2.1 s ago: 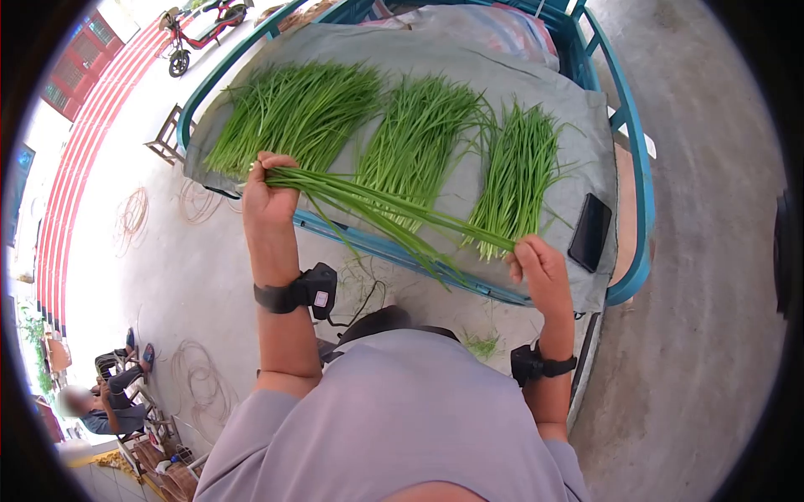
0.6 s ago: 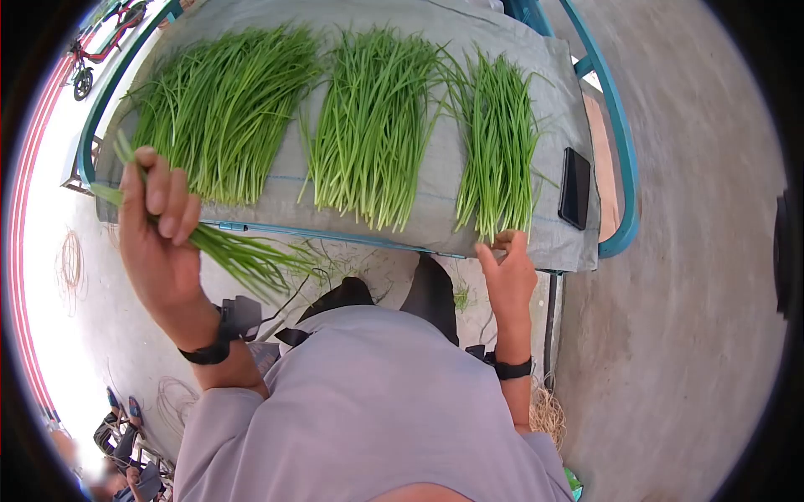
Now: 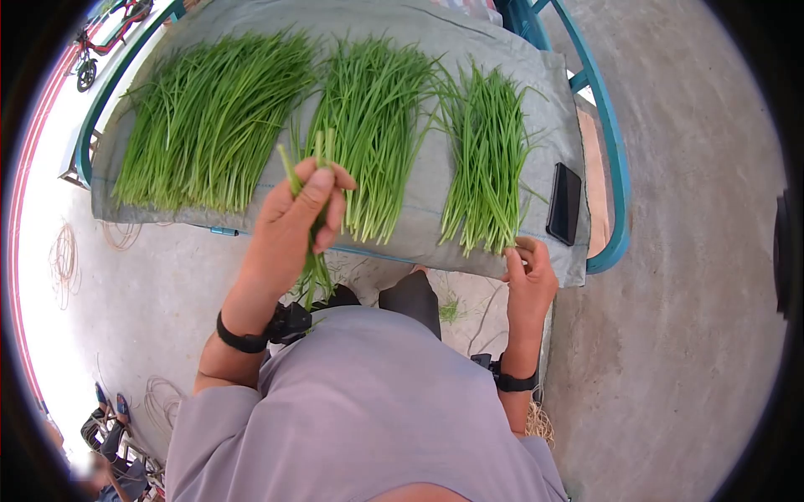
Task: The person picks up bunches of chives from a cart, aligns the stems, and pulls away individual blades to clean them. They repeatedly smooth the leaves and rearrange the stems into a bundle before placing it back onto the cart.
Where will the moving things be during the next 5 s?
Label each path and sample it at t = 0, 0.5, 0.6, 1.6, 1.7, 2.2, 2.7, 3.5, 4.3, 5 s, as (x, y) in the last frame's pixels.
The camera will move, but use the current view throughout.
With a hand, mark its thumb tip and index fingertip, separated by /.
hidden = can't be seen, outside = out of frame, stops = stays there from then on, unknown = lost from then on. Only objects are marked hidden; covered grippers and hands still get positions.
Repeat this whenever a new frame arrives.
handful of green chives: (314, 220) (432, 225) (432, 230) (392, 191) (353, 190) (313, 226) (428, 230) (428, 232) (432, 224) (346, 190)
left hand: (323, 171)/(348, 186) (485, 228)/(501, 206) (497, 235)/(514, 210) (381, 98)/(402, 100) (300, 84)/(332, 81) (279, 134)/(317, 117) (464, 209)/(472, 214) (461, 201)/(474, 206) (462, 198)/(472, 210) (381, 146)/(397, 135)
right hand: (513, 253)/(519, 242) (530, 242)/(537, 234) (524, 242)/(532, 231) (508, 230)/(509, 223) (526, 239)/(526, 235) (491, 254)/(497, 251) (508, 260)/(512, 257) (445, 243)/(481, 187) (475, 190)/(479, 181) (452, 230)/(455, 213)

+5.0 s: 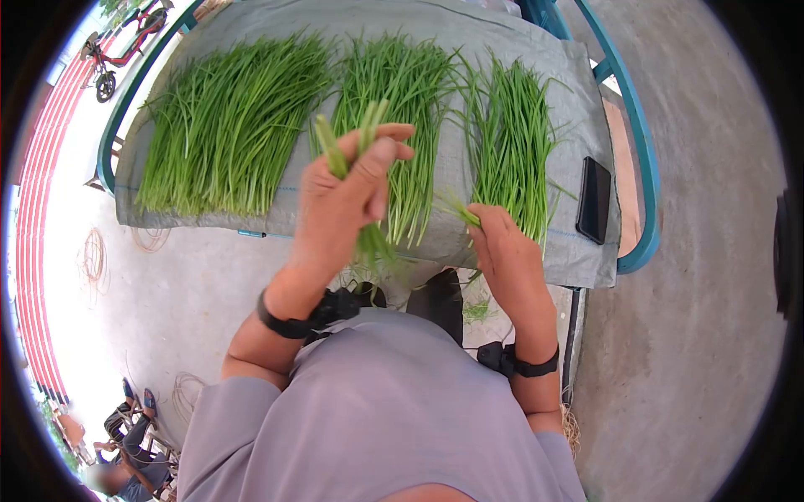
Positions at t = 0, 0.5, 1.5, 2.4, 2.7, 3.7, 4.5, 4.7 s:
handful of green chives: (358, 195) (338, 243) (163, 222) (171, 214) (176, 219) (161, 231) (215, 279) (317, 286)
left hand: (391, 148)/(409, 135) (391, 252)/(391, 256) (148, 136)/(171, 132) (189, 133)/(175, 159) (175, 143)/(181, 149) (178, 166)/(177, 178) (239, 231)/(258, 227) (357, 279)/(370, 274)
right hand: (475, 231)/(477, 213) (461, 256)/(445, 231) (527, 217)/(521, 209) (518, 227)/(512, 220) (517, 227)/(511, 219) (515, 226)/(510, 219) (523, 258)/(529, 248) (512, 252)/(518, 247)

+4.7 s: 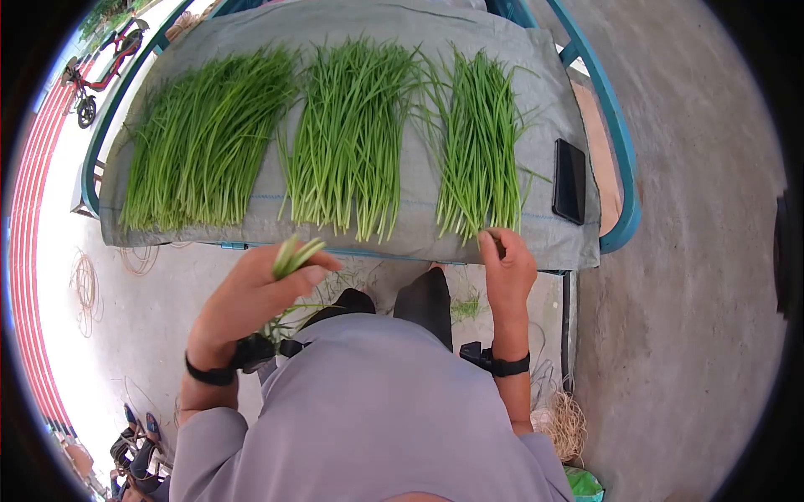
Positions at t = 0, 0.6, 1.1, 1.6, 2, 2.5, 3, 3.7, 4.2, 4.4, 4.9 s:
handful of green chives: (283, 282) (394, 258) (298, 203) (147, 210) (147, 219) (141, 230) (345, 248) (279, 277) (153, 229) (152, 231) (159, 233)
left hand: (320, 272)/(334, 268) (441, 241)/(444, 244) (316, 159)/(325, 155) (157, 179)/(146, 179) (155, 184)/(146, 187) (147, 193)/(142, 194) (382, 239)/(385, 236) (313, 267)/(320, 275) (158, 189)/(160, 195) (167, 193)/(161, 202) (175, 203)/(165, 192)
right hand: (484, 239)/(491, 233) (464, 245)/(465, 249) (487, 233)/(490, 228) (484, 211)/(495, 210) (492, 208)/(495, 213) (508, 206)/(507, 206) (499, 210)/(485, 200) (520, 189)/(511, 173) (523, 181)/(517, 166) (527, 189)/(520, 174) (536, 200)/(527, 189)

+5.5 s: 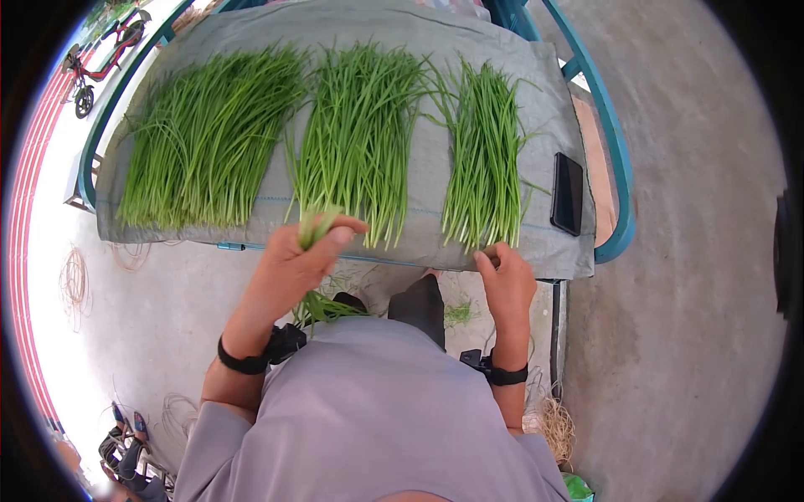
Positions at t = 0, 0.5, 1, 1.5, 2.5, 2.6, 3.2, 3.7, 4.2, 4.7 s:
handful of green chives: (312, 270) (391, 277) (416, 260) (279, 279) (492, 235) (495, 234) (499, 206) (509, 205) (491, 201) (357, 169)
left hand: (346, 231)/(361, 232) (442, 273)/(459, 249) (471, 259)/(489, 245) (80, 260)/(92, 221) (530, 236)/(537, 216) (530, 232)/(539, 213) (521, 193)/(521, 180) (534, 191)/(538, 184) (522, 176)/(527, 172) (180, 92)/(237, 61)
right hand: (480, 258)/(490, 262) (478, 271)/(479, 276) (457, 252)/(458, 223) (508, 268)/(505, 275) (567, 233)/(556, 230) (566, 230)/(554, 227) (541, 200)/(547, 183) (540, 187)/(549, 171) (506, 197)/(512, 158) (514, 175)/(509, 172)

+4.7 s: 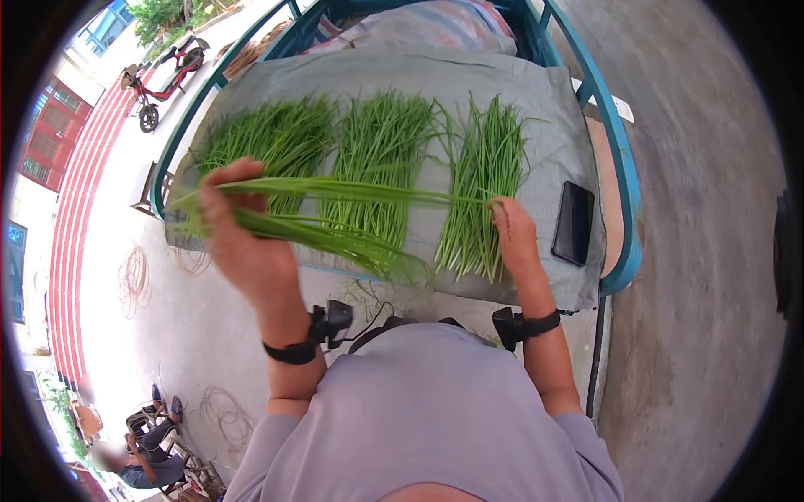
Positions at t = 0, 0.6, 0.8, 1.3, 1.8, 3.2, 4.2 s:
handful of green chives: (295, 220) (332, 233) (352, 226) (455, 179) (465, 213) (456, 213) (414, 225)
left hand: (205, 191)/(230, 170) (235, 199)/(265, 204) (261, 196)/(295, 196) (359, 200)/(420, 203) (385, 207)/(458, 232) (346, 241)/(399, 254) (303, 286)/(327, 284)
right hand: (497, 208)/(495, 205) (434, 262)/(465, 178) (391, 249)/(385, 197) (437, 159)/(417, 166) (481, 153)/(471, 151) (468, 176)/(465, 175) (459, 157)/(447, 156)

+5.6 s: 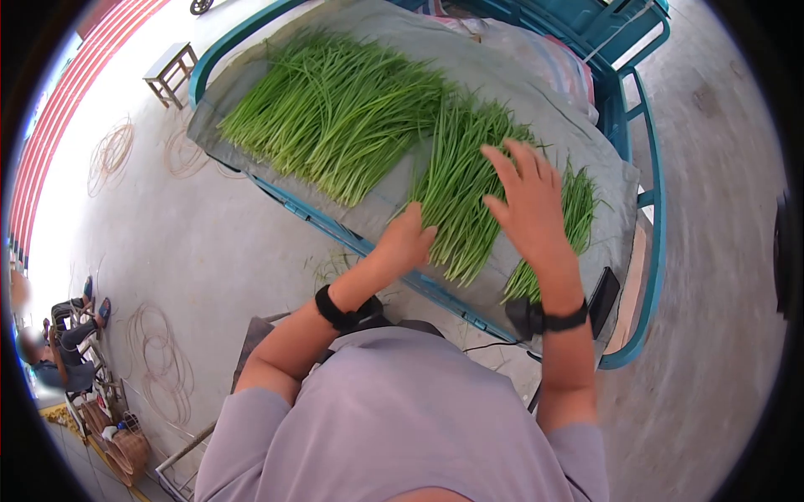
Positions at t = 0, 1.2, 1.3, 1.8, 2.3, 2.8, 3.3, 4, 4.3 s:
single chive stalk: hidden hidden hidden hidden (571, 300) (494, 264) (443, 252) (382, 250) (459, 263)
left hand: (433, 228)/(429, 220) (451, 245)/(442, 222) (479, 267)/(476, 256) (529, 310)/(536, 294) (547, 322)/(565, 313) (440, 182)/(456, 187) (319, 145)/(338, 147) (368, 171)/(400, 188) (495, 256)/(506, 263)
right hand: (499, 196)/(493, 154) (566, 312)/(569, 311) (562, 315)/(564, 320) (548, 332)/(549, 337) (565, 324)/(570, 310) (521, 324)/(527, 324) (547, 343)/(536, 354) (511, 304)/(511, 295) (522, 307)/(531, 298)

